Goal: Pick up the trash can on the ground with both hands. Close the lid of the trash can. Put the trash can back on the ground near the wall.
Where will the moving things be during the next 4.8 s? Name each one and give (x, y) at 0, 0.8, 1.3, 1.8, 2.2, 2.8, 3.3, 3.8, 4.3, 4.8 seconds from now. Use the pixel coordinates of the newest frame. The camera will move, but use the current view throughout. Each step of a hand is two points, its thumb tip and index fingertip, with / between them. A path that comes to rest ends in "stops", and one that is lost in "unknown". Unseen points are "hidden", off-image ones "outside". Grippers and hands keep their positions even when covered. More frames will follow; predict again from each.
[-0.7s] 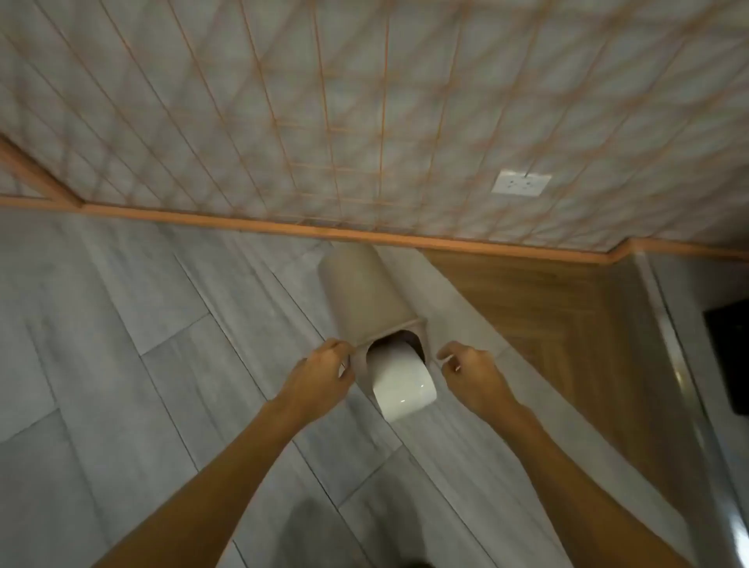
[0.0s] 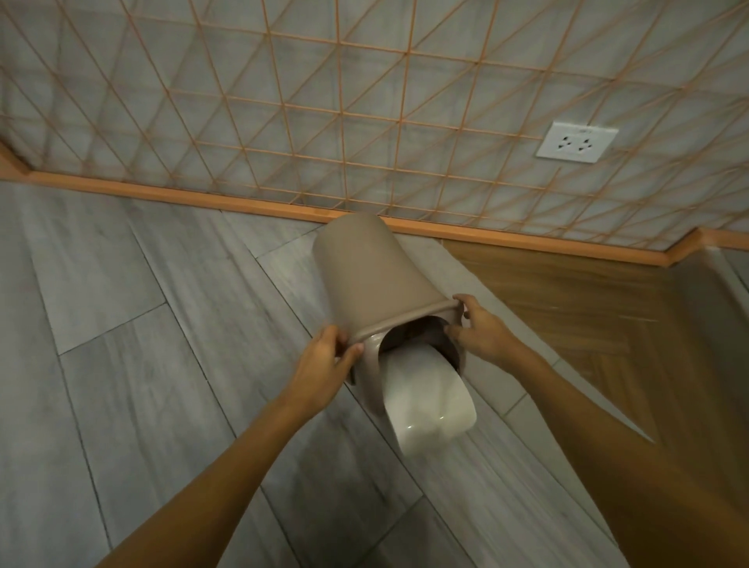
taupe trash can with white swing lid: (386, 319) (394, 323) (387, 306) (380, 312) (365, 299) (346, 299) (352, 288) (357, 244) (357, 227) (360, 236)
left hand: (358, 344)/(347, 348) (367, 278)/(358, 288) (313, 241)/(316, 254) (312, 213)/(326, 238) (292, 220)/(315, 236) (259, 253)/(225, 217) (334, 312)/(284, 252) (344, 248)/(307, 195) (346, 219)/(310, 173) (347, 237)/(310, 186)
right hand: (444, 331)/(454, 296) (456, 290)/(460, 265) (468, 259)/(468, 254) (451, 260)/(465, 261) (412, 234)/(424, 265) (424, 241)/(465, 216) (377, 323)/(428, 257) (382, 248)/(422, 200) (384, 221)/(416, 178) (388, 241)/(426, 196)

